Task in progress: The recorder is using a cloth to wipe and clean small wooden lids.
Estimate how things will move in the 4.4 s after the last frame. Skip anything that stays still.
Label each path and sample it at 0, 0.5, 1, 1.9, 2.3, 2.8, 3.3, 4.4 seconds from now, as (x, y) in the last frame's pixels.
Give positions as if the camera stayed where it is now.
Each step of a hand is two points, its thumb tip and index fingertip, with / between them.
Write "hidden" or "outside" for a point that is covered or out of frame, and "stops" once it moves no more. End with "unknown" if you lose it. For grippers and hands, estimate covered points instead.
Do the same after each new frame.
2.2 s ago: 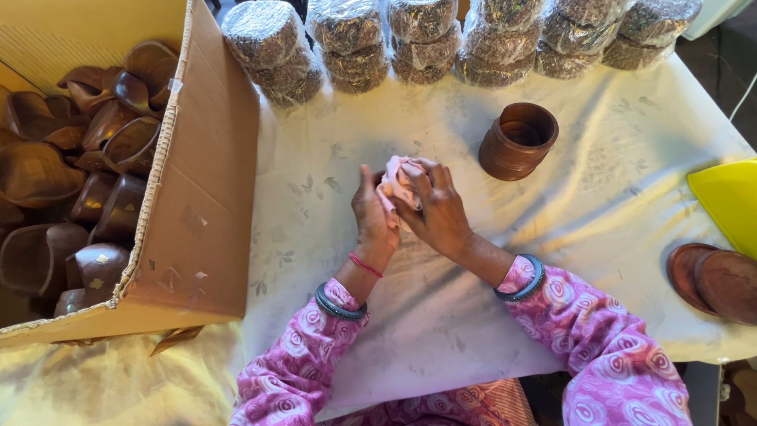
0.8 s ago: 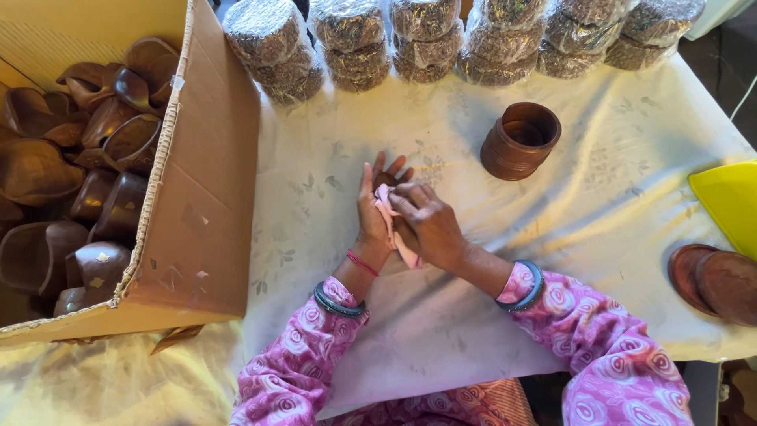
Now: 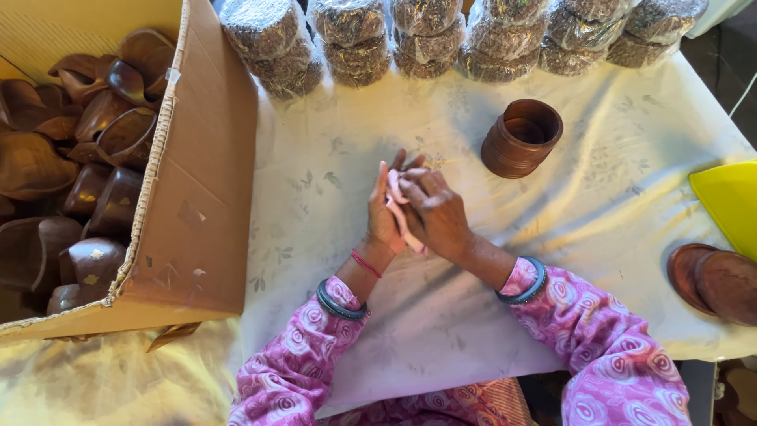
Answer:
pink cloth: (399, 208) (392, 213) (407, 199) (391, 214) (410, 197) (400, 207) (394, 213) (404, 199)
left hand: (381, 165)/(407, 150) (368, 163)/(386, 148) (380, 165)/(406, 150) (365, 162)/(390, 144) (387, 165)/(413, 149) (381, 166)/(411, 150) (364, 161)/(386, 144) (367, 162)/(385, 174)
right hand: (402, 204)/(399, 179) (401, 216)/(395, 194) (410, 191)/(411, 172) (396, 216)/(392, 196) (415, 188)/(418, 167) (398, 202)/(402, 182) (397, 213)/(399, 195) (401, 195)/(408, 179)

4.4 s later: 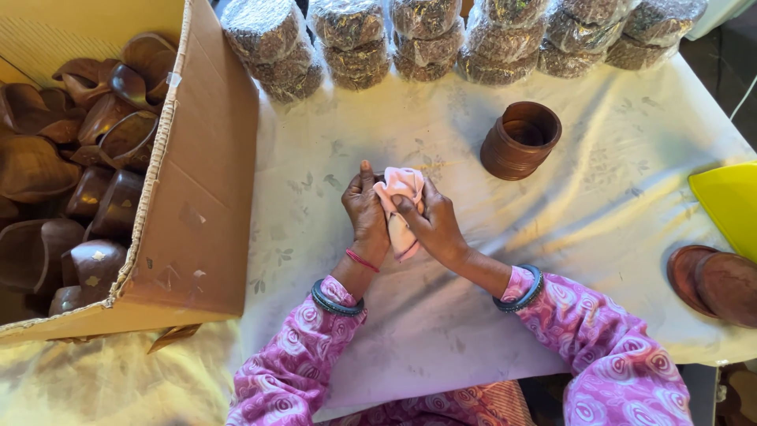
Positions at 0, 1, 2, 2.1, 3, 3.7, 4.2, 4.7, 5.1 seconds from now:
pink cloth: (401, 201) (418, 173) (394, 222) (398, 229) (487, 256) stops
small round wooden lid: (378, 181) (408, 190) (389, 172) (387, 171) (561, 119) (532, 128) (527, 137) stops
left hand: (364, 165)/(382, 177) (398, 173)/(422, 164) (370, 160)/(378, 138) (370, 158)/(380, 138) (478, 241)/(473, 182) (476, 241)/(474, 216) (469, 241)/(470, 221) (482, 253)/(485, 231) (481, 246)/(486, 225)
right hand: (397, 198)/(405, 182) (425, 179)/(427, 145) (393, 232)/(398, 219) (399, 238)/(403, 223) (574, 118)/(585, 104) (546, 125)/(550, 111) (544, 154)/(541, 148) outside outside

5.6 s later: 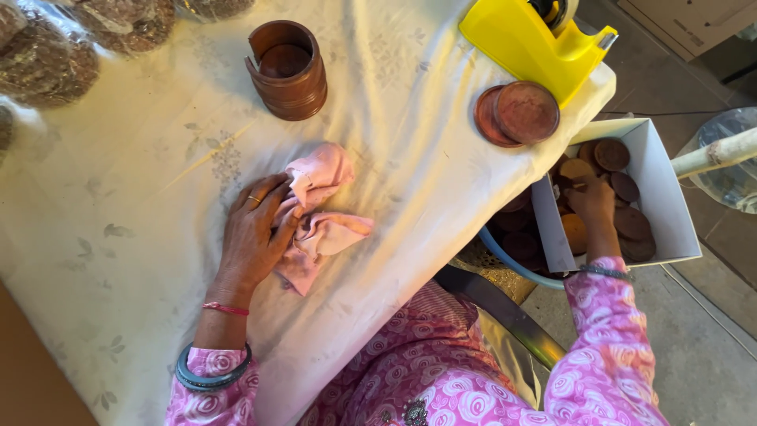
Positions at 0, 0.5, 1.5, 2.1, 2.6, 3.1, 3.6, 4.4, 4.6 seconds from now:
small dark wooden lid: hidden (547, 156) (407, 159) stops
small rimmed wooden lid: hidden hidden hidden hidden (624, 181) (442, 134) stops
small round wooden lid: hidden hidden hidden hidden hidden hidden hidden (496, 172) (411, 155)
right hand: (565, 192)/(575, 181) (563, 156)/(571, 138) (573, 232)/(588, 221) (574, 236)/(594, 217) (627, 186)/(639, 194) (484, 158)/(485, 135) (508, 245)/(508, 241) (494, 172)/(498, 144) (429, 147)/(422, 120)

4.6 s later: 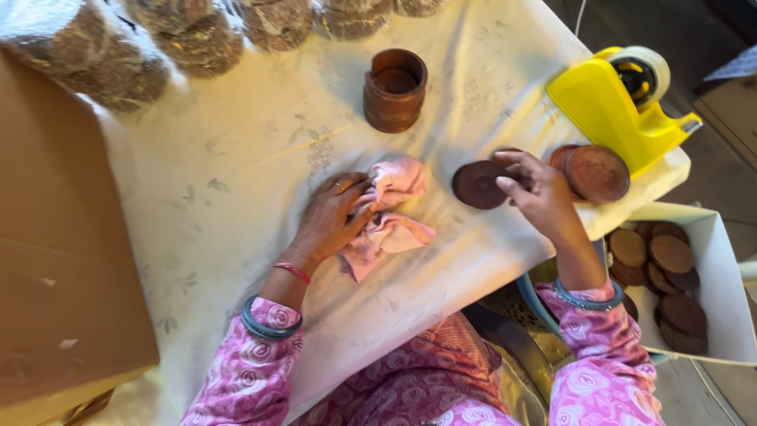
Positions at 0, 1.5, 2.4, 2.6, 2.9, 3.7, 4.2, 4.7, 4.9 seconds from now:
pink cloth: (388, 215) (410, 214) (323, 164) (301, 190) (322, 171) (300, 189) (291, 200) (298, 183) (314, 170)
small round wooden lid: (483, 185) (294, 167) (312, 163) (293, 151) (306, 165) (296, 162) (289, 160) (295, 170) (297, 175)
left hand: (372, 207)/(369, 188) (257, 152)/(289, 132) (287, 148)/(307, 124) (270, 151)/(291, 128) (282, 153)/(300, 130) (277, 152)/(308, 129) (259, 156)/(291, 130) (266, 154)/(296, 129) (269, 152)/(284, 123)
right hand: (501, 181)/(500, 156) (413, 220)/(396, 186) (323, 167)/(308, 132) (304, 207)/(280, 173) (326, 173)/(310, 142) (310, 194)/(286, 166) (302, 205)/(275, 177) (301, 193)/(279, 161) (316, 169)/(297, 132)

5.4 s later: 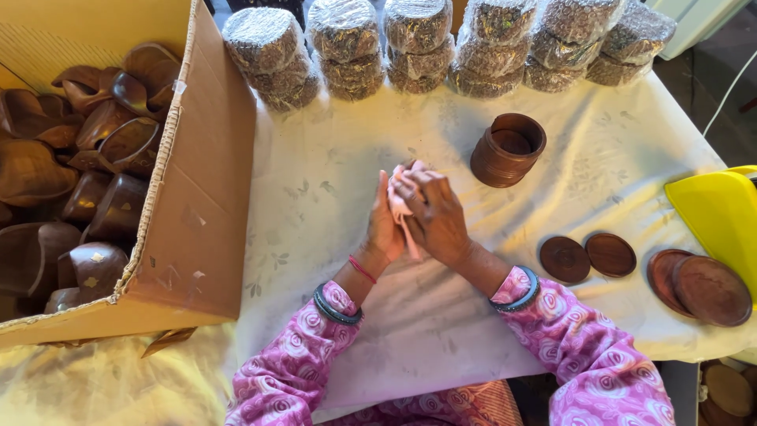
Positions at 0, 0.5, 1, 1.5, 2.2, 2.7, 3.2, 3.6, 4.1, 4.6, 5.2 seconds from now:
pink cloth: (401, 207) (392, 215) (386, 208) (396, 200) (406, 210) (393, 212) (402, 204) (429, 183) (426, 183) (430, 210) (435, 207)
small round wooden lid: (388, 188) (377, 183) (380, 182) (383, 181) (385, 184) (400, 180) (393, 181) (418, 202) (416, 202) (403, 174) (413, 173)
left hand: (380, 173)/(415, 163) (353, 167)/(374, 182) (366, 168)/(418, 164) (364, 167)/(387, 151) (364, 169)/(380, 174) (377, 171)/(412, 159) (374, 170)/(397, 152) (402, 195)/(430, 196) (410, 184)/(427, 196) (389, 177)/(390, 164) (403, 178)/(406, 182)
right hand: (402, 211)/(396, 177) (392, 213)/(400, 188) (397, 226)/(384, 188) (400, 217)/(389, 182) (404, 199)/(406, 174) (402, 225)/(389, 189) (404, 220)/(401, 183) (426, 183)/(432, 156) (423, 184)/(429, 158) (424, 189)/(422, 194) (430, 179)/(428, 167)

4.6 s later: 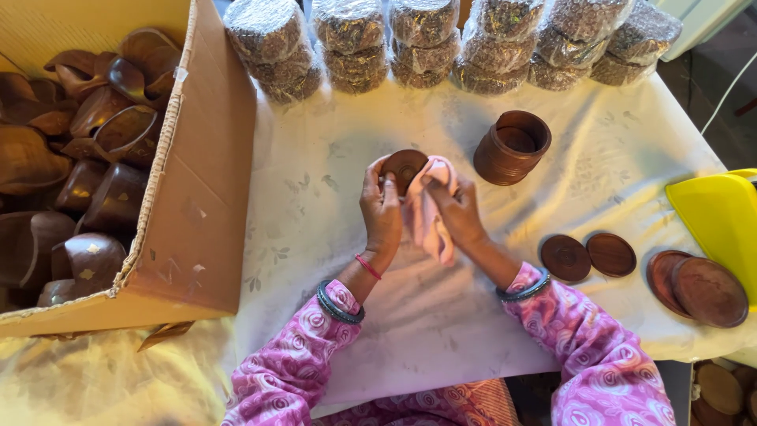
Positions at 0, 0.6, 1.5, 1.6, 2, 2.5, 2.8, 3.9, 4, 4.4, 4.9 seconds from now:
pink cloth: (429, 207) (435, 204) (433, 189) (418, 191) (423, 183) (427, 187) (404, 208) (431, 179) (427, 189) (435, 204) (423, 212)
small round wooden lid: (403, 170) (412, 170) (403, 179) (403, 196) (410, 199) (414, 206) (401, 216) (417, 200) (406, 189) (410, 176) (397, 184)
left hand: (389, 173)/(390, 160) (402, 174)/(405, 178) (387, 170)/(399, 162) (397, 172)/(417, 156) (397, 173)/(420, 155) (406, 182)/(428, 173) (382, 174)/(402, 156) (409, 182)/(421, 169) (389, 176)/(402, 163) (391, 176)/(397, 172) (385, 175)/(395, 172)
right hand: (424, 186)/(421, 191) (430, 176)/(428, 163) (434, 185)/(437, 167) (417, 203)/(420, 174) (422, 194)/(426, 166) (425, 195)/(429, 167) (406, 217)/(406, 195) (427, 175)/(436, 161) (421, 180)/(425, 166) (434, 180)/(433, 163) (415, 198)/(416, 178)

